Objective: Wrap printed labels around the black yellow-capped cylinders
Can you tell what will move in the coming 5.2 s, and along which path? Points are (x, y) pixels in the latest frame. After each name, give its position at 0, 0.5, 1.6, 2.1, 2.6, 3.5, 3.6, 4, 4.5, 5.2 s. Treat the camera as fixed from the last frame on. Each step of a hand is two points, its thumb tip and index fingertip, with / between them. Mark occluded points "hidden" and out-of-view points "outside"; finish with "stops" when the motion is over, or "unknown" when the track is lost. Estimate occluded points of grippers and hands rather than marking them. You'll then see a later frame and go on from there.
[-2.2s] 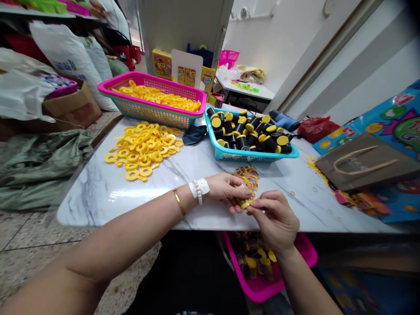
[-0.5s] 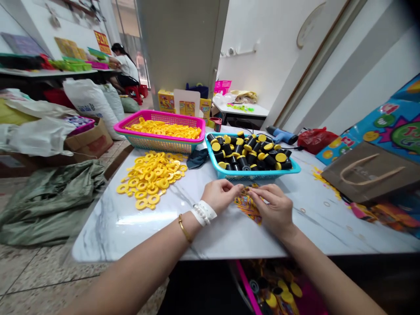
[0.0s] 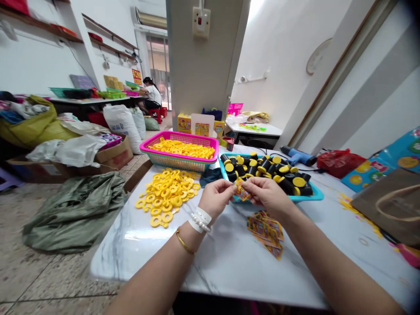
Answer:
black yellow-capped cylinder: hidden hidden (258, 176) (248, 187) (248, 186) (241, 191) (240, 189) (239, 192) (237, 188) (239, 186)
left hand: (240, 185)/(236, 191) (240, 187)/(242, 191) (231, 186)/(231, 185) (229, 184)/(229, 186) (231, 185)/(230, 187) (246, 194)/(241, 191) (245, 192)/(239, 192) (246, 193)/(241, 188) (245, 190)/(241, 187) (238, 180)/(234, 187)
right hand: (242, 181)/(247, 192) (252, 182)/(252, 198) (261, 178)/(257, 170) (249, 189)/(246, 181) (248, 189)/(248, 182) (241, 197)/(242, 180) (241, 198)/(242, 181) (246, 197)/(239, 187) (241, 196)/(240, 186) (244, 194)/(244, 182)

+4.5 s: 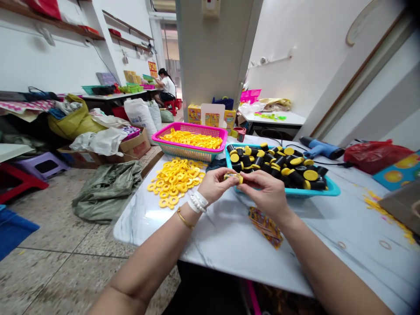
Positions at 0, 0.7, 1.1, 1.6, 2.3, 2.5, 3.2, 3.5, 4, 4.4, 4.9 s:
printed yellow label sleeve: (232, 178) (236, 176) (241, 184) (239, 189) hidden hidden hidden hidden hidden hidden hidden
black yellow-capped cylinder: (236, 179) (238, 177) (244, 184) (242, 190) hidden hidden hidden hidden hidden hidden hidden
black yellow-capped cylinder: hidden hidden hidden hidden hidden (311, 175) (309, 203) (279, 210) (279, 211) (265, 201) (258, 200)
printed yellow label sleeve: hidden hidden hidden hidden hidden hidden hidden (256, 213) (255, 211) (246, 207) (238, 197)
left hand: (243, 180)/(241, 178) (235, 170)/(234, 177) (241, 178)/(239, 187) (241, 176)/(241, 190) (269, 217)/(258, 216) (259, 204)/(251, 208) (253, 209)/(254, 210) (246, 208)/(252, 210) (247, 211)/(251, 209) (243, 198)/(246, 202) (239, 187)/(242, 182)
right hand: (239, 186)/(239, 177) (243, 184)/(243, 173) (244, 185)/(240, 176) (247, 188)/(247, 184) (333, 222)/(328, 218) (303, 172)/(308, 168) (314, 193)/(304, 195) (259, 209)/(262, 212) (260, 209)/(263, 214) (249, 202)/(250, 209) (240, 191)/(241, 197)

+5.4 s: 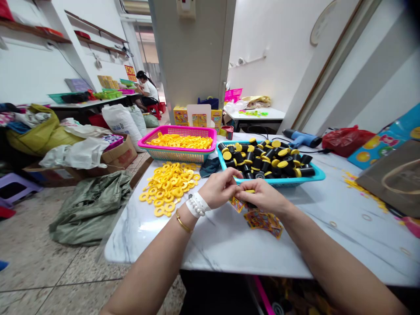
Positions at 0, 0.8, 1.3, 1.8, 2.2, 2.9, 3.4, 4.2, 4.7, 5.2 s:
black yellow-capped cylinder: (249, 198) (256, 189) (255, 187) (255, 189) (247, 177) (245, 181) (244, 180) (238, 180) (242, 188) (242, 188)
printed yellow label sleeve: (237, 204) (247, 177) (247, 176) (239, 177) (232, 176) (234, 176) (234, 178) (234, 180) (238, 187) (241, 187)
left hand: (237, 186)/(241, 179) (236, 176)/(237, 181) (236, 174)/(234, 177) (239, 176)/(238, 176) (232, 171)/(231, 173) (234, 171)/(230, 177) (242, 176)/(238, 174) (246, 184)/(242, 177) (239, 176)/(240, 184) (239, 174)/(240, 186)
right hand: (233, 194)/(240, 202) (252, 170)/(251, 186) (252, 171)/(250, 184) (242, 182)/(243, 190) (247, 182)/(243, 172) (243, 187)/(244, 176) (242, 187)/(243, 175) (241, 186)/(243, 180) (246, 188)/(245, 181) (245, 188)/(246, 184)

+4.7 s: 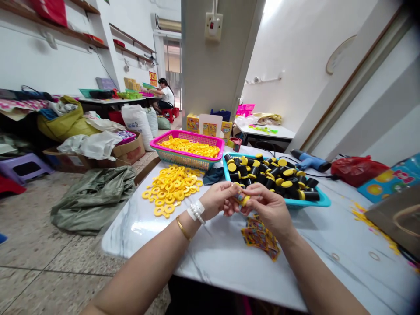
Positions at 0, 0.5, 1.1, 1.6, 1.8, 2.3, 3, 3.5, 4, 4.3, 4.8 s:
black yellow-capped cylinder: (243, 200) (243, 201) (243, 202) outside hidden hidden hidden hidden hidden hidden hidden
printed yellow label sleeve: (240, 199) (242, 199) (242, 201) outside hidden hidden hidden hidden hidden hidden hidden
printed yellow label sleeve: hidden hidden hidden hidden hidden (250, 225) (260, 211) (250, 200) (246, 197) (240, 192) (233, 184)
left hand: (242, 188)/(241, 196) (242, 186)/(241, 198) (245, 186)/(246, 205) (257, 208)/(248, 213) (251, 218)/(246, 221) (249, 229)/(244, 225) (249, 200)/(244, 209) (256, 206)/(252, 209) (247, 198)/(244, 199) (241, 188)/(237, 193) (235, 180)/(232, 184)
right hand: (247, 201)/(247, 194) (246, 201)/(247, 197) (244, 203)/(245, 198) (319, 313)/(311, 304) (272, 250)/(267, 249) (253, 229)/(252, 233) (261, 203)/(264, 219) (255, 205)/(254, 207) (251, 200)/(250, 207) (253, 174)/(252, 183) (254, 176)/(252, 170)

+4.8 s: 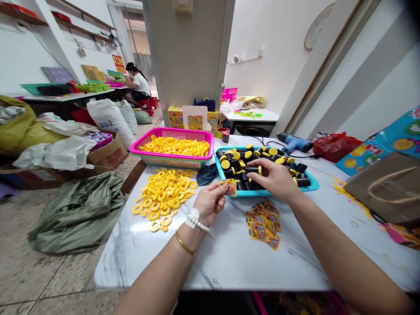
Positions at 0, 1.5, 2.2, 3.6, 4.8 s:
printed yellow label sleeve: (230, 186) (235, 194) (237, 196) (302, 295) hidden
black yellow-capped cylinder: (253, 170) (250, 196) (242, 198) (302, 295) hidden
left hand: (232, 183)/(229, 186) (249, 199)/(241, 195) (248, 200)/(244, 196) (267, 217)/(256, 219) (252, 214)/(250, 217)
right hand: (249, 172)/(246, 166) (250, 204)/(249, 187) (249, 204)/(248, 198) (311, 302)/(301, 297) (283, 241)/(277, 227)

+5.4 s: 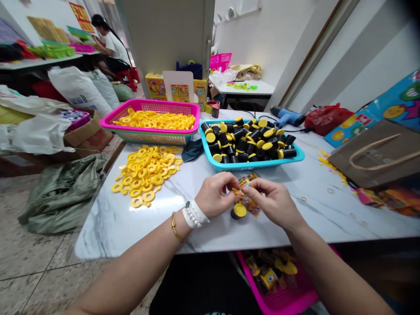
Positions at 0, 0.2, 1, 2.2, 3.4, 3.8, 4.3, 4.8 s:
black yellow-capped cylinder: (238, 212) (238, 212) (238, 212) (238, 212) (244, 171) (238, 172) (239, 179) (243, 180)
printed yellow label sleeve: (241, 186) (236, 174) (227, 173) (230, 172) (226, 170) (225, 170) (226, 173) (227, 177)
left hand: (235, 192)/(238, 189) (239, 184)/(236, 177) (232, 179)/(230, 180) (229, 171)/(227, 171) (225, 168)/(223, 170) (224, 166)/(222, 169) (224, 167)/(219, 171) (236, 177)/(229, 165)
right hand: (246, 188)/(246, 192) (235, 175)/(238, 184) (230, 169)/(232, 169) (235, 169)/(233, 176) (248, 178)/(248, 166) (244, 180)/(240, 169) (244, 182)/(241, 174) (247, 190)/(252, 173)

